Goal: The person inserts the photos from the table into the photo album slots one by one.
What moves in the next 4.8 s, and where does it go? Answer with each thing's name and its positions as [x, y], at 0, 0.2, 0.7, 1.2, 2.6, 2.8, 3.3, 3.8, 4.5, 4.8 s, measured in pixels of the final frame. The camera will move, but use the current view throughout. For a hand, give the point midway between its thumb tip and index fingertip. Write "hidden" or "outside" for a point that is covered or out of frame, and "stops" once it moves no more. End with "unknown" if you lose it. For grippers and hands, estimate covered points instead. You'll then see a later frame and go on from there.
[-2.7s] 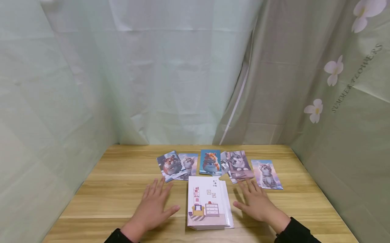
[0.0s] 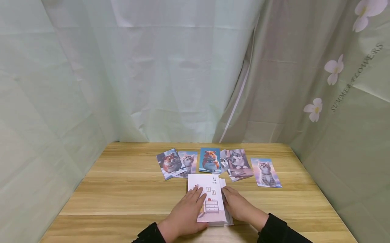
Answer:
white photo album with illustrated cover: [208, 199] [208, 199] [208, 198] [207, 197] [200, 199] [199, 199] [193, 199] [190, 199] stops
left hand: [201, 210] [201, 209] [201, 207] [204, 200] [166, 189] [162, 189] [149, 189] [144, 194] [149, 202] [151, 202]

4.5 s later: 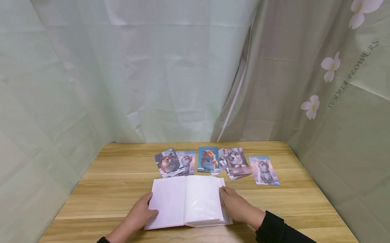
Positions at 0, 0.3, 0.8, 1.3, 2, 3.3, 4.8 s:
left hand: [147, 203] [149, 203] [150, 203] [151, 204] [155, 202] [186, 209] [189, 215]

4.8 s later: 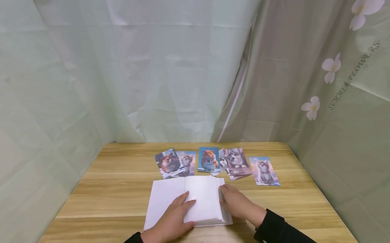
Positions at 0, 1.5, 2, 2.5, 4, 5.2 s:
right hand: [214, 195] [250, 167] [256, 166] [259, 167] [262, 168] [267, 165]

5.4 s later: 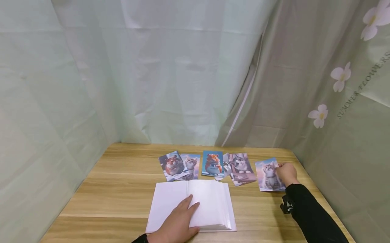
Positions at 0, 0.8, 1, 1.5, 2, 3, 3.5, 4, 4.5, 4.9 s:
gray kitten photo with pastel background: [270, 175] [260, 160] [246, 152] [214, 153] [206, 155] [197, 159] [195, 159] [195, 159] [196, 161] [200, 163]
right hand: [272, 170] [262, 153] [250, 148] [218, 151] [210, 154] [202, 157] [199, 158] [199, 158] [200, 160] [204, 162]

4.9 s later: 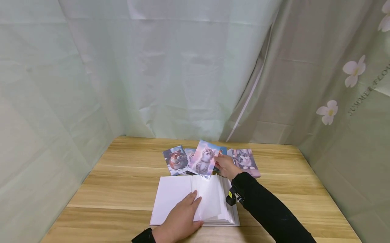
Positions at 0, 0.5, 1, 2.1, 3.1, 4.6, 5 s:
gray kitten photo with pastel background: [204, 159] [207, 160] [208, 160] [206, 168] [206, 174] [206, 177] [205, 177]
right hand: [208, 158] [212, 158] [212, 156] [210, 163] [209, 169] [207, 159] [204, 160]

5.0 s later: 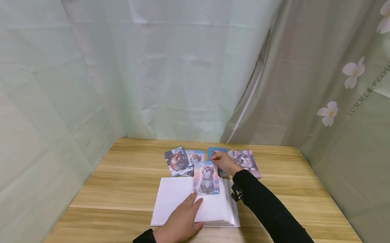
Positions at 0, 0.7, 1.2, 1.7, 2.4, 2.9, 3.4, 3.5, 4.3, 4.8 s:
gray kitten photo with pastel background: [206, 178] [206, 182] [206, 187] [206, 190] [206, 194] stops
right hand: [205, 161] [204, 165] [203, 169] [204, 171] [204, 174] [203, 176] [203, 176] [202, 177] [204, 175] [212, 170]

